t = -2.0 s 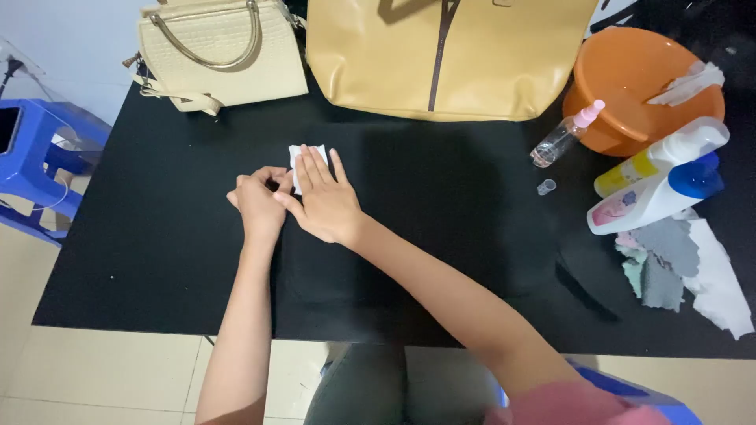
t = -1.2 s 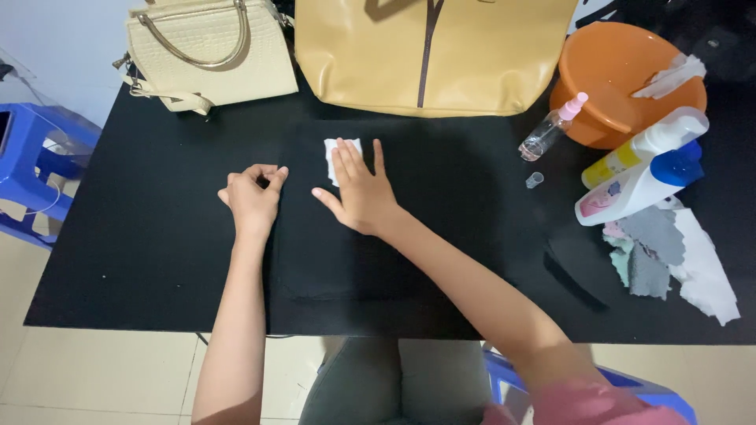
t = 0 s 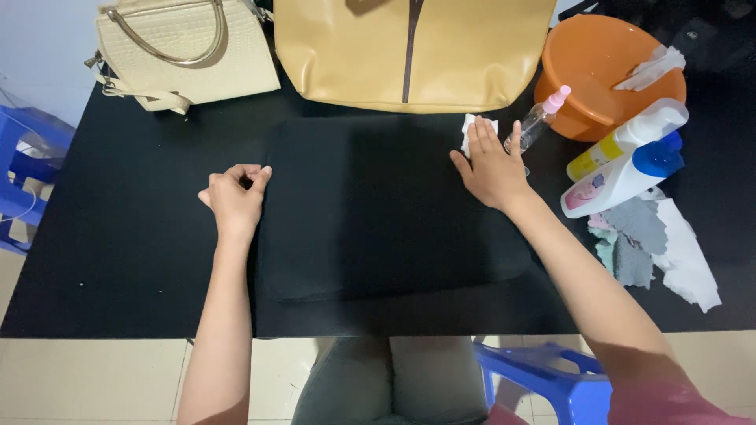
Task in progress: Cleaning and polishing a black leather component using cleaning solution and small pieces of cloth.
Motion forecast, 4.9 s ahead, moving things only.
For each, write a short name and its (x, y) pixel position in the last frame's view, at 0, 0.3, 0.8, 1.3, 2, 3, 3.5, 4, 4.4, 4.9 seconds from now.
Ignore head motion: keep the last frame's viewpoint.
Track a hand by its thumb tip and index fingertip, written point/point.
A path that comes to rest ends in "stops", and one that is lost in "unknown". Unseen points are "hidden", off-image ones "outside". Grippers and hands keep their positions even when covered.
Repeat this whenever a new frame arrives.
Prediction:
folded white cloth: (478, 136) (479, 132) (331, 99) (306, 123) (414, 120) (493, 139) (429, 120) (284, 157) (270, 250) (300, 285)
left hand: (266, 169)/(261, 176) (266, 167)/(262, 176) (259, 166)/(260, 143) (270, 169)/(269, 150) (270, 169)/(271, 150) (274, 167)/(275, 151) (266, 177)/(264, 191) (262, 182)/(263, 189) (262, 185)/(264, 190) (257, 181)/(251, 183)
right hand: (449, 152)/(470, 127) (465, 144)/(471, 124) (335, 116)/(330, 109) (286, 155)/(289, 123) (395, 144)/(399, 118) (464, 160)/(480, 135) (439, 128)/(428, 115) (286, 183)/(271, 161) (284, 281)/(262, 263) (323, 273)/(293, 269)

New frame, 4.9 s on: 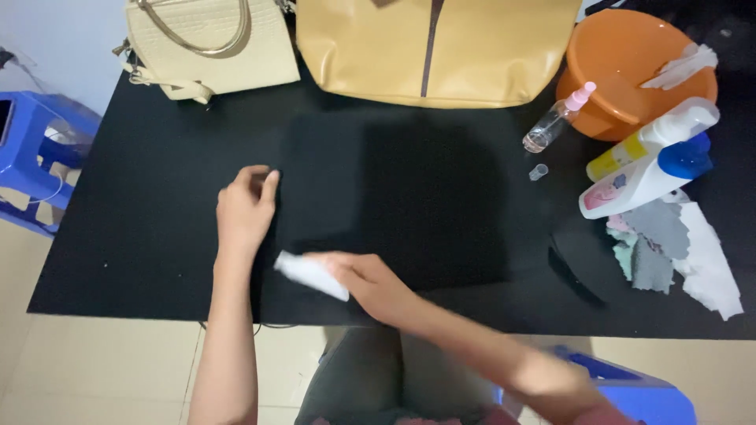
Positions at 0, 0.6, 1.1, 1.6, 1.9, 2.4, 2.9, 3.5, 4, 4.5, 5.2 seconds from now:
folded white cloth: (311, 274) (309, 257) (329, 260) (399, 252) (457, 245) (530, 240) (506, 213) (296, 229) (301, 231) (343, 222) (511, 205)
left hand: (272, 171)/(266, 173) (282, 256)/(275, 276) (284, 255)/(274, 275) (280, 259)/(277, 276) (282, 261)/(278, 277) (282, 260)/(278, 276) (281, 261)/(277, 277) (277, 264)/(280, 272) (277, 262)/(280, 274) stops
right hand: (334, 263)/(305, 258) (274, 309)/(288, 255) (293, 306)/(307, 252) (376, 282)/(382, 240) (436, 269)/(441, 230) (504, 254)/(523, 221) (510, 234)/(508, 206) (267, 270)/(279, 221) (265, 259)/(288, 218) (319, 241)/(336, 207) (494, 215)/(504, 188)

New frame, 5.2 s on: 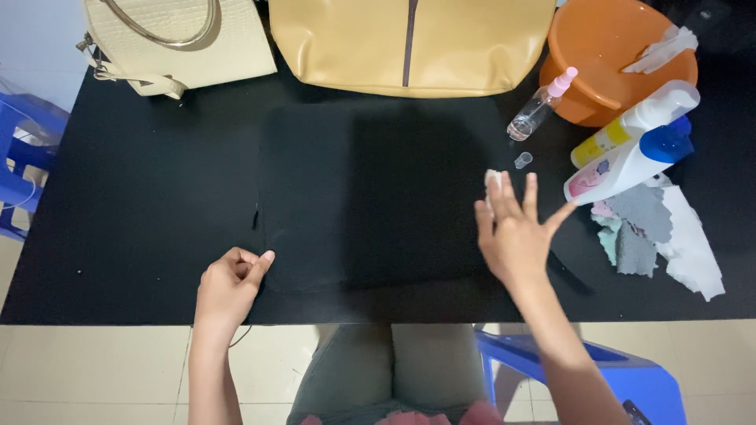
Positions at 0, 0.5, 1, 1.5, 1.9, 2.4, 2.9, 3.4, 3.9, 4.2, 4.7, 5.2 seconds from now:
folded white cloth: (496, 194) (507, 195) (323, 169) (279, 184) (296, 180) (375, 166) (467, 156) (498, 155) (329, 127) (271, 137) (296, 130) (358, 122)
left hand: (265, 259)/(263, 276) (266, 260)/(263, 276) (234, 213)/(230, 224) (261, 191)/(256, 201) (261, 190)/(251, 205) (261, 190)/(253, 211) (261, 190)/(254, 210) (262, 189)/(255, 211) (264, 195)/(251, 181) (268, 195)/(263, 178) stops
right hand: (479, 204)/(489, 177) (489, 206)/(500, 183) (308, 196)/(313, 163) (245, 208)/(271, 174) (266, 202)/(291, 169) (352, 184)/(370, 154) (441, 166)/(461, 142) (471, 167)/(497, 141) (305, 150)/(328, 102) (245, 157)/(263, 123) (274, 149)/(290, 118) (334, 142)/(353, 112)

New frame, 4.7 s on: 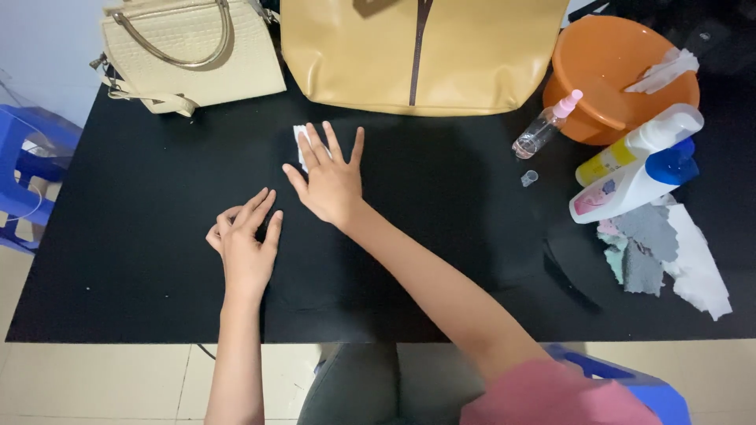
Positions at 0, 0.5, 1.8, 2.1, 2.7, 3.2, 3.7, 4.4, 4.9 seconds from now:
folded white cloth: (306, 148) (366, 139) (488, 132) (345, 188) (317, 234) (394, 224) (467, 219) (515, 220) (310, 263)
right hand: (285, 166)/(300, 136) (344, 159)/(362, 130) (463, 148)/(488, 120) (327, 218)/(346, 174) (293, 263)/(314, 220) (373, 248)/(392, 208) (445, 237)/(465, 202) (493, 230)/(517, 202) (288, 298)/(304, 242)

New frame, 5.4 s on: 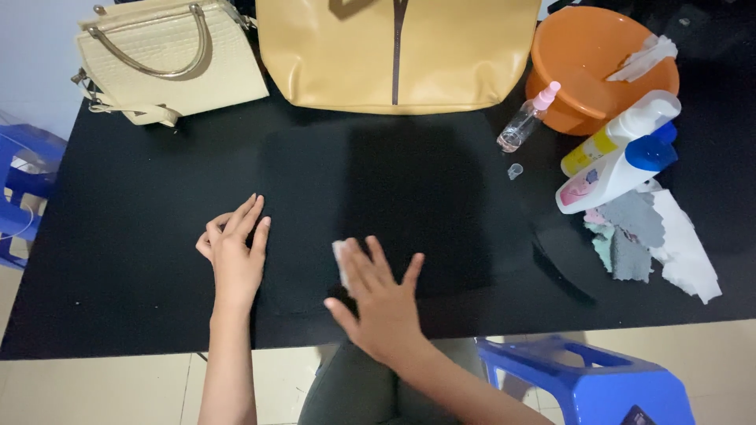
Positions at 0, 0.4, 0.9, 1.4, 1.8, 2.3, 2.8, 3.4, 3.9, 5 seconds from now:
folded white cloth: (346, 267) (435, 256) (498, 246) (510, 241) (570, 240) (566, 251) stops
thin wet white wipe: (644, 59) (644, 59) (644, 59) (644, 59) (644, 59) (644, 59) (644, 59) (644, 55) (632, 51) outside
right hand: (328, 302)/(339, 248) (417, 283)/(431, 236) (476, 265)/(495, 226) (499, 254)/(506, 224) (590, 237)/(576, 226) (585, 246)/(593, 241) outside/(751, 47) (678, 41)/(678, 45) (637, 33)/(643, 33) outside

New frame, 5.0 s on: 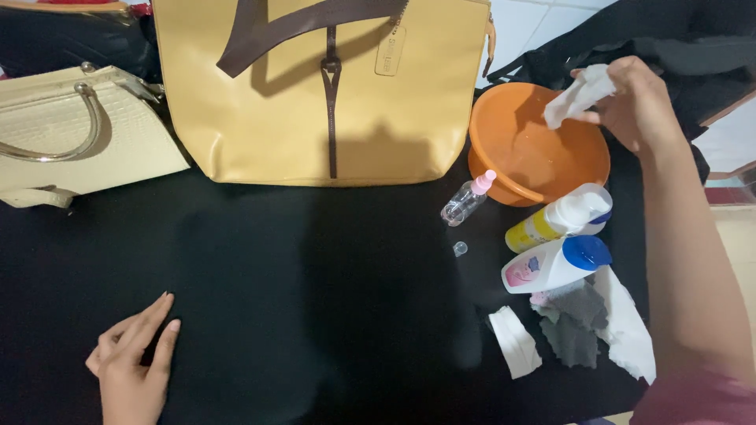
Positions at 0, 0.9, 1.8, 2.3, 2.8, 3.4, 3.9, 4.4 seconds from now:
thin wet white wipe: (579, 94) (574, 126) (568, 132) (555, 142) (559, 138) hidden hidden (558, 126)
right hand: (607, 68)/(609, 74) (578, 86)/(577, 113) (575, 105)/(581, 116) (546, 146)/(529, 137) (549, 103)/(567, 133) (576, 79)/(583, 126) (582, 98)/(578, 82) (548, 117)/(547, 140)

